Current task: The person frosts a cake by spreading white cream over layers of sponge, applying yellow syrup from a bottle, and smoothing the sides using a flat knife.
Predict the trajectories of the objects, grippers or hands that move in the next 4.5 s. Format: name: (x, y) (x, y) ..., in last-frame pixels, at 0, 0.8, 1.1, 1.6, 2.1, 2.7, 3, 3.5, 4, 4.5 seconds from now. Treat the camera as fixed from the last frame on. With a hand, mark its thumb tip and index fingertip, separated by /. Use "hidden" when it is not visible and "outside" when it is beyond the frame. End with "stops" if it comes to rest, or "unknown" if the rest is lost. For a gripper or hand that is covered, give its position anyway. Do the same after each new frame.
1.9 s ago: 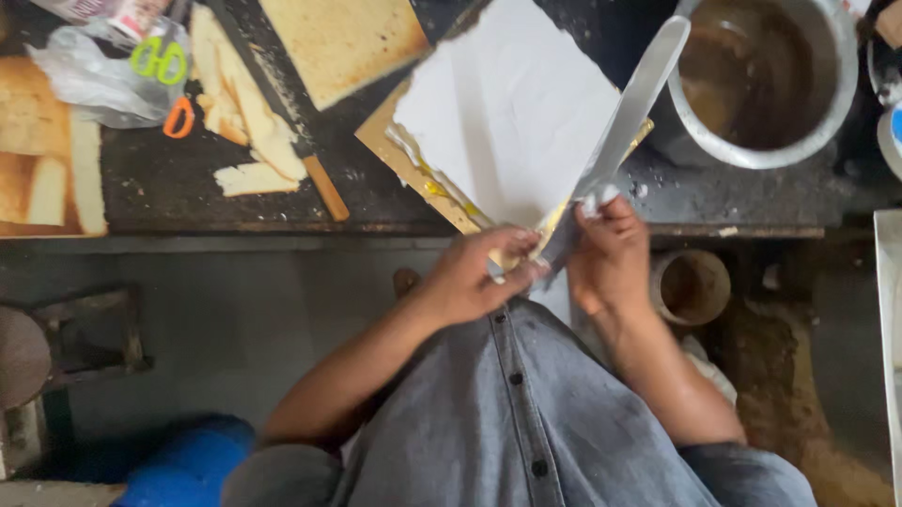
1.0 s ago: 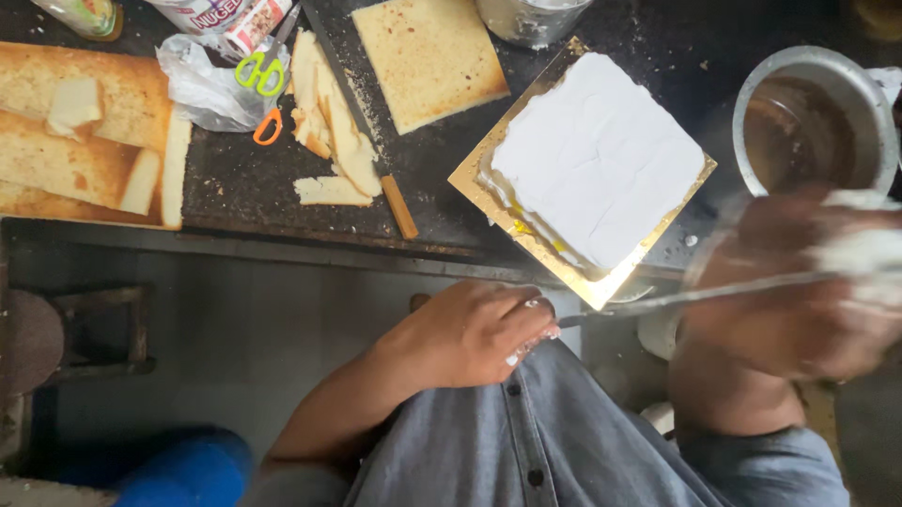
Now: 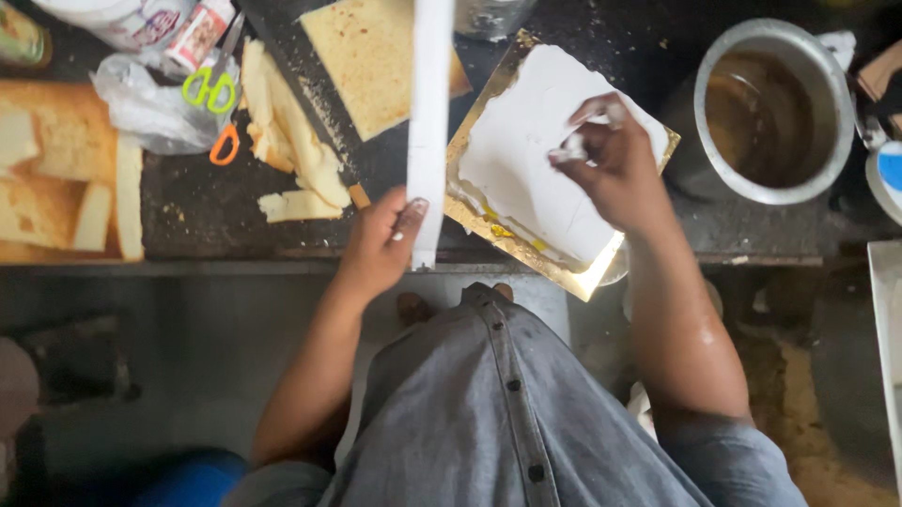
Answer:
flat steel palette knife: (428, 127) (378, 157) (396, 158) (478, 147) (391, 119) (417, 138) stops
yellow syrup bottle: (20, 38) (20, 38) (20, 38) (20, 38) (20, 38) outside outside outside outside (792, 145)
frosted cake on gold board: (557, 155) (557, 155) (557, 155) (557, 155) (557, 155) (557, 155) (557, 155) (557, 155) (557, 155) (575, 157)
left hand: (424, 202)/(423, 206) (376, 251)/(377, 252) (386, 251)/(389, 245) (460, 237)/(462, 231) (385, 158)/(381, 168) (342, 182)/(327, 141) (173, 115)/(105, 108) outside (403, 109)/(384, 57) (478, 186)/(443, 131)
right hand: (553, 163)/(578, 127) (498, 183)/(462, 170) (514, 188)/(474, 166) (517, 199)/(510, 171) (632, 219)/(654, 178) (613, 205)/(607, 164) (522, 188)/(512, 128) (497, 164)/(526, 138) (546, 104)/(465, 82) (788, 156)/(823, 124)

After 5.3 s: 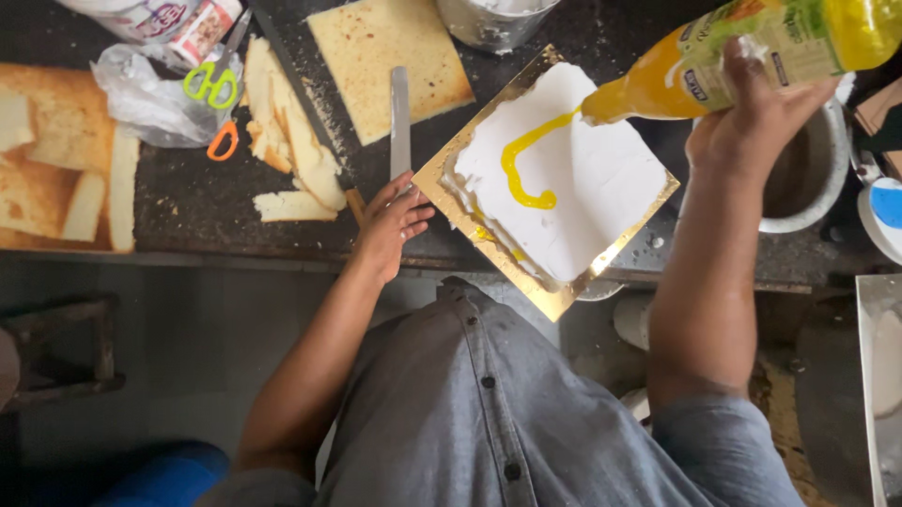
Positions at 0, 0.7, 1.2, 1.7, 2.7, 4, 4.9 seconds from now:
yellow syrup bottle: (740, 59) (745, 220) (657, 114) (709, 43) (777, 192) (728, 188) (750, 162)
left hand: (412, 191)/(412, 174) (409, 174)/(406, 157) (390, 182)/(389, 167) (368, 187)/(369, 175) (436, 198)/(448, 196) (406, 195)/(418, 190) (439, 206)/(441, 178)
right hand: (726, 61)/(811, 32) (730, 245)/(829, 213) (635, 136)/(741, 91) (726, 26)/outside (759, 206)/(866, 172) (753, 196)/(810, 147) (822, 174)/(816, 126)

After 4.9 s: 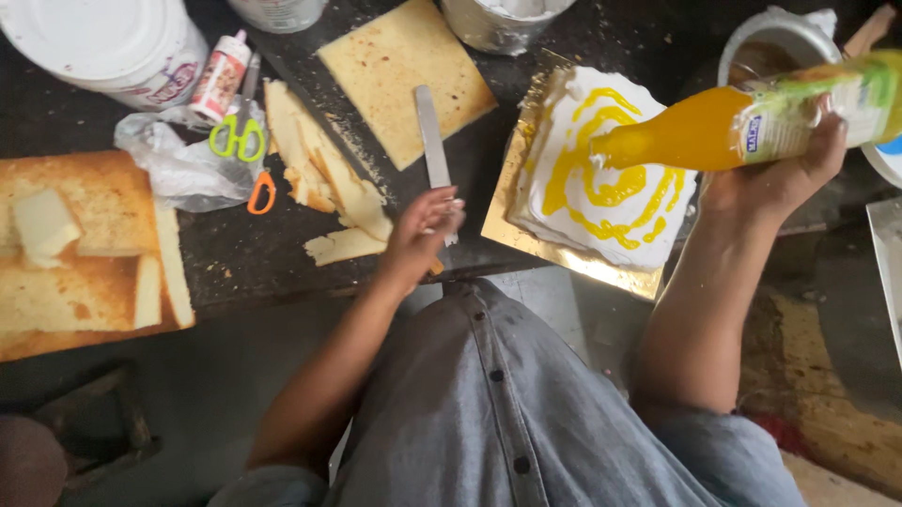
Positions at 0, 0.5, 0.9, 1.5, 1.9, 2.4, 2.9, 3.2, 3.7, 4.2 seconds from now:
flat steel palette knife: (435, 159) (435, 159) (399, 163) (374, 213) (377, 227) stops
yellow syrup bottle: (754, 124) (387, 157) outside outside stops
square sponge layer: (407, 80) (407, 80) (407, 80) (407, 80) (356, 79) (362, 83) (344, 103) (344, 133) (340, 125) (527, 172)
left hand: (461, 214)/(456, 187) (333, 190)/(283, 158) outside unknown
right hand: (827, 124)/(812, 81) (380, 131)/(341, 137) (373, 209)/(374, 168) (360, 217)/(373, 178) (394, 130)/(403, 133) (391, 116)/(405, 109) (435, 130)/(388, 109) (429, 129)/(387, 110) (431, 126)/(385, 105) (600, 259)/(573, 200)

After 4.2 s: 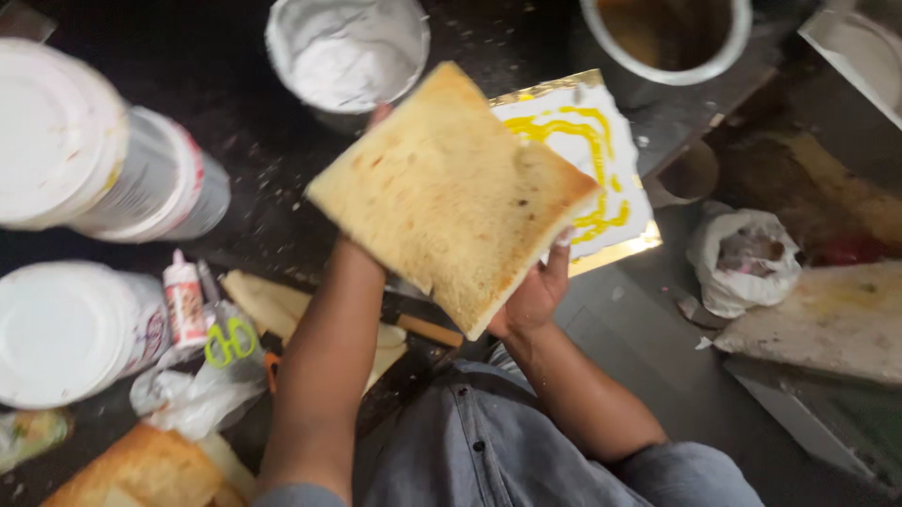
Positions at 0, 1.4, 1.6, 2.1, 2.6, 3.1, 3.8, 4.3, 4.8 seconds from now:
square sponge layer: (451, 197) (612, 200) (598, 190) (566, 182) (536, 201) (553, 188) (562, 177) (571, 186) (561, 202)
frosted cake on gold board: (589, 169) (589, 169) (614, 191) (593, 188) (569, 209) (568, 201) stops
left hand: (381, 110)/(446, 115) (560, 295)/(551, 213) (531, 270)/(493, 218) (536, 227)/(464, 223) (494, 237)/(435, 242) (496, 244)/(467, 226) (529, 236)/(484, 223) (521, 242)/(481, 217) (507, 263)/(474, 232)
right hand: (565, 235)/(506, 196) (681, 279)/(646, 234) (683, 299)/(638, 281) (663, 101)/(641, 104) (620, 119)/(593, 99) (579, 198)/(539, 153) (533, 221)/(500, 175) (547, 240)/(515, 187) (585, 169)/(570, 145)

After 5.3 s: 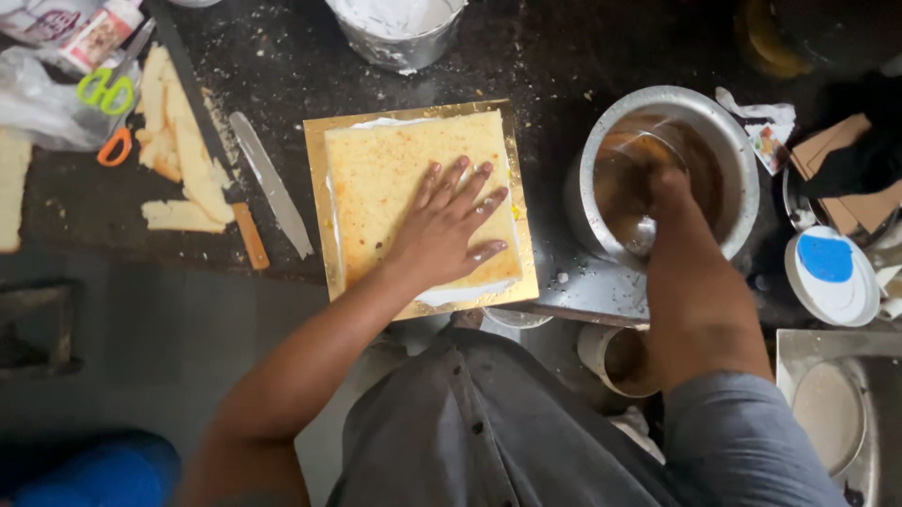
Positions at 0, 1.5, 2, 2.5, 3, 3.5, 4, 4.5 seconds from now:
square sponge layer: (420, 201) (367, 214) stops
frosted cake on gold board: (420, 210) (370, 222) stops
left hand: (506, 245)/(504, 187) (304, 152)/(332, 137) (294, 131)/(327, 118) (315, 122)/(358, 120) (329, 111)/(372, 114) (328, 111)/(368, 108) (357, 99)/(394, 98) (319, 156)/(332, 121)
right hand: (634, 174)/(627, 181) (392, 110)/(381, 111) (622, 184)/(620, 194) (513, 103)/(509, 106) (581, 99)/(578, 91) (628, 151)/(628, 161) (535, 83)/(523, 86) (622, 191)/(618, 196)

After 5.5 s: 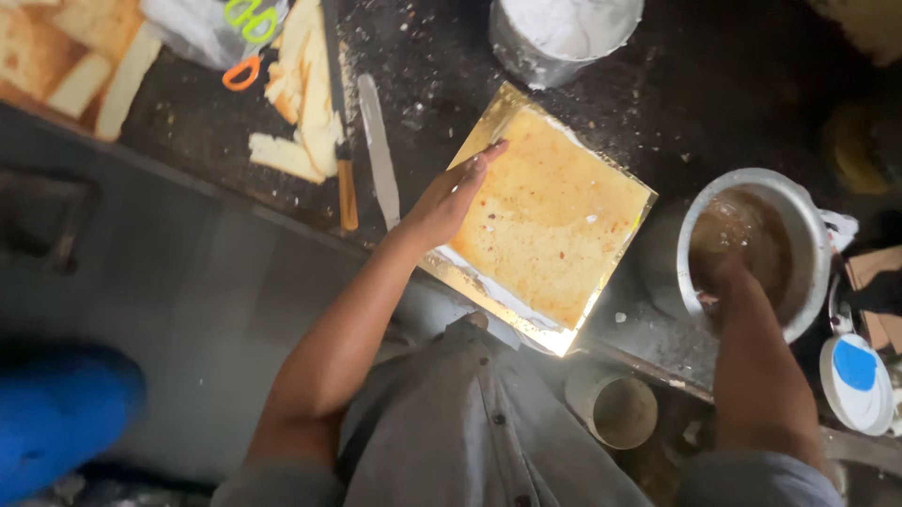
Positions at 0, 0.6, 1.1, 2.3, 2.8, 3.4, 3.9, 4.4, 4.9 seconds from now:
square sponge layer: (550, 215) (526, 207) (536, 203) (554, 212) (554, 212) (559, 205) (552, 195) (556, 194) (560, 197)
frosted cake on gold board: (543, 223) (517, 213) (523, 212) (547, 223) (547, 223) (553, 216) (539, 206) (544, 204) (550, 206)
left hand: (483, 159)/(500, 142) (487, 156)/(500, 143) (445, 150)/(466, 139) (474, 187)/(486, 155) (487, 166)/(497, 135) (498, 148)/(511, 129) (463, 176)/(481, 161) (471, 127)/(496, 128) (479, 178)/(461, 138)
right hand: (710, 240)/(704, 241) (604, 169)/(587, 174) (751, 210)/(745, 209) (730, 210)/(720, 212) (657, 177)/(643, 186) (732, 193)/(726, 196) (672, 190)/(677, 202) (711, 130)/(696, 130) (725, 207)/(718, 216)

